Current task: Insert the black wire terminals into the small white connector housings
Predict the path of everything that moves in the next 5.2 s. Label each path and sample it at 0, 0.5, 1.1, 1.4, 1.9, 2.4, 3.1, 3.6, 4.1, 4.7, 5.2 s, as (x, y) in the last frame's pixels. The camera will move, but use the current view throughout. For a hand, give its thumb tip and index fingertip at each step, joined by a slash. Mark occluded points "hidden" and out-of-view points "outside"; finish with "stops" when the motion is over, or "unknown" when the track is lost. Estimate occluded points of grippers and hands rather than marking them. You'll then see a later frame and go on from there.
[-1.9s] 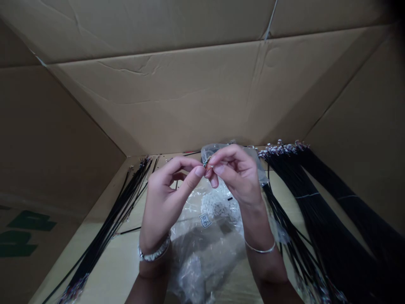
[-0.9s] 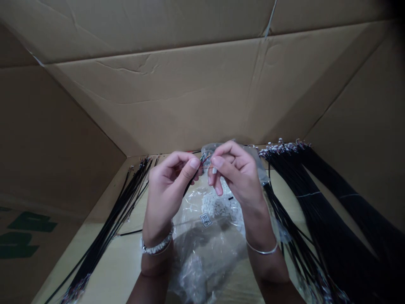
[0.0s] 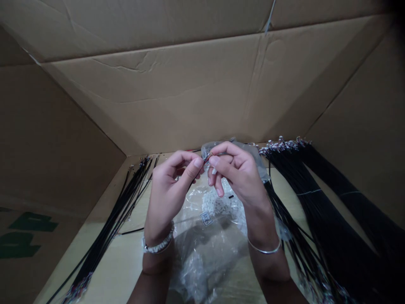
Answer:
black cable with colored wire ends: (195, 178) (196, 178) (193, 180) (191, 182) (191, 181) (193, 179) (139, 228) (138, 229) (139, 231) (192, 183) (188, 189)
small white connector housing: (214, 171) (213, 173) (213, 172) (213, 170) (213, 170) (214, 171) (213, 173) (212, 172) (212, 159) (209, 157) (206, 154)
left hand: (203, 159)/(203, 167) (206, 160)/(203, 165) (202, 156)/(203, 165) (201, 154)/(201, 162) (201, 153)/(200, 159) (204, 157)/(199, 152) (204, 163)/(208, 159) (207, 168)/(209, 158) (206, 164)/(207, 157) (207, 160)/(207, 159) (206, 158)/(205, 158)
right hand: (209, 160)/(211, 159) (206, 162)/(210, 160) (206, 158)/(211, 161) (207, 157)/(211, 161) (208, 155)/(211, 158) (207, 157)/(210, 158) (206, 162)/(209, 162) (207, 159)/(211, 161) (217, 148)/(210, 158) (206, 161)/(206, 154) (206, 159)/(209, 157)

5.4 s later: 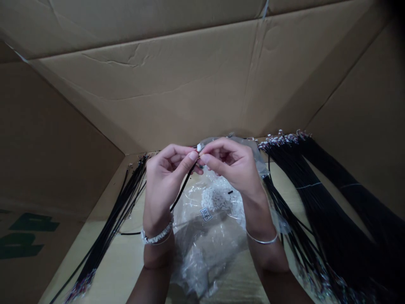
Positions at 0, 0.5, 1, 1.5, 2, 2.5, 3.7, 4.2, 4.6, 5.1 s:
black cable with colored wire ends: (182, 188) (129, 235) (128, 248) (127, 258) (127, 259) (129, 258) (182, 216) (181, 215) (178, 217) (177, 218)
small white connector housing: (199, 148) (201, 146) (203, 147) (209, 151) (211, 153) (206, 149) (216, 152) (216, 158) stops
left hand: (200, 153)/(198, 155) (202, 155)/(197, 154) (201, 160)/(201, 156) (207, 164)/(205, 162) (209, 167)/(210, 167) (208, 164)/(209, 162) (215, 166)/(215, 165) (215, 169)/(215, 168) (215, 169)/(210, 171) (212, 168)/(211, 167)
right hand: (198, 159)/(201, 156) (201, 155)/(203, 155) (202, 159)/(201, 157) (216, 150)/(216, 146) (214, 154)/(210, 152) (214, 156)/(202, 145) (215, 156)/(214, 150) (213, 158)/(218, 155) (211, 161)/(215, 155) (213, 160)/(211, 155)

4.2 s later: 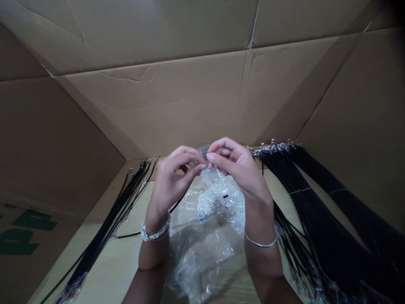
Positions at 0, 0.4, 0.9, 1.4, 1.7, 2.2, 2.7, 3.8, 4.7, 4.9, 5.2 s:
black cable with colored wire ends: (177, 205) (174, 206) (172, 207) (179, 174) (184, 171) (183, 172) (180, 172) (178, 170) (168, 210) stops
small white connector housing: (208, 155) (206, 156) (207, 157) (205, 158) (203, 158) (201, 161) (199, 162) (200, 160) (197, 163) (197, 163) (199, 159)
left hand: (208, 167)/(208, 166) (207, 166)/(204, 168) (205, 165)/(204, 165) (199, 162)/(201, 165) (200, 164)/(199, 166) (200, 166)/(197, 171) (199, 164)/(196, 170) (195, 162)/(198, 168) (195, 164)/(197, 172) (196, 163)/(197, 170) (199, 163)/(197, 163)
right hand: (205, 155)/(210, 154) (204, 158)/(208, 155) (205, 157)/(203, 153) (203, 158)/(201, 155) (202, 158)/(200, 155) (199, 161)/(197, 158) (199, 162)/(196, 159) (198, 160)/(195, 157) (196, 164)/(194, 162) (196, 163)/(194, 160) (198, 159)/(196, 155)

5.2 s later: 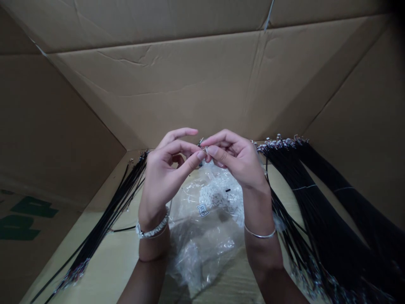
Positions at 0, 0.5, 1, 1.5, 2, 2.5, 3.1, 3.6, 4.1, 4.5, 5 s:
black cable with colored wire ends: (171, 203) (187, 162) (185, 162) (184, 163) (185, 160) (186, 159) (188, 158) (188, 158) (187, 159) stops
small white connector housing: (206, 150) (208, 148) (207, 149) (206, 152) (206, 147) (210, 145) (211, 144) (211, 146) (212, 146) (214, 152) (214, 153)
left hand: (206, 154)/(203, 155) (204, 151)/(203, 154) (202, 152)/(200, 156) (203, 154)/(201, 155) (202, 152)/(202, 151) (203, 155)/(201, 149) (206, 154)/(203, 143) (206, 154)/(201, 146) (205, 156)/(205, 151) (206, 157)/(207, 155) (206, 157)/(207, 155)
right hand: (206, 150)/(203, 145) (208, 150)/(205, 144) (207, 150)/(205, 145) (204, 153)/(203, 147) (205, 151)/(201, 142) (211, 147)/(204, 140) (213, 144)/(208, 140) (213, 145)/(208, 142) (216, 142)/(208, 133) (212, 145)/(210, 137) (215, 145)/(212, 140)

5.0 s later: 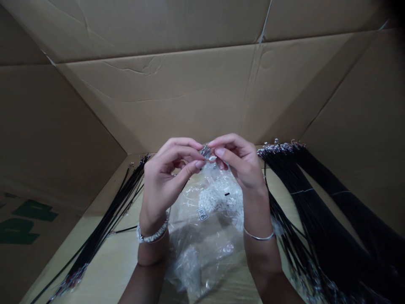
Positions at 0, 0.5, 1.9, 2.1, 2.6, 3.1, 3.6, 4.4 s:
black cable with colored wire ends: (187, 165) (178, 184) (182, 185) (181, 184) (185, 178) (188, 165) (187, 188) (189, 187)
small white connector housing: (213, 158) (200, 148) (200, 145) (197, 140) (201, 137) (201, 143) (201, 137) (210, 142)
left hand: (205, 162)/(205, 160) (195, 153)/(192, 151) (197, 153)/(193, 151) (196, 149)/(191, 147) (200, 151)/(196, 147) (204, 163)/(197, 155) (200, 156)/(199, 153) (205, 159)/(208, 156)
right hand: (213, 150)/(210, 146) (211, 151)/(205, 140) (203, 152)/(200, 148) (197, 153)/(196, 150) (199, 150)/(198, 146) (200, 155)/(199, 150) (200, 157)/(199, 153) (213, 139)/(214, 155)

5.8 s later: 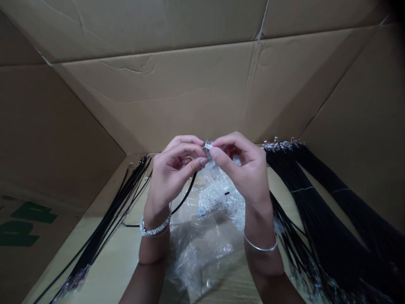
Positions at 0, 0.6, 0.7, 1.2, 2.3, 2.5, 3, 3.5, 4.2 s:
black cable with colored wire ends: (189, 190) (181, 195) (181, 196) (189, 165) stops
left hand: (209, 160)/(207, 160) (208, 161)/(206, 160) (208, 162)/(206, 160) (203, 155)/(208, 155) (201, 153)/(201, 151) (199, 153)/(200, 150) (199, 154)/(199, 150) (199, 154)/(200, 150) (203, 154)/(202, 151)
right hand: (211, 148)/(211, 153) (208, 152)/(212, 163) (208, 151)/(212, 163) (212, 145)/(212, 156) (210, 149)/(209, 154) (210, 148)/(208, 154) (210, 147)/(208, 153) (209, 148)/(209, 156) (209, 149)/(210, 159)

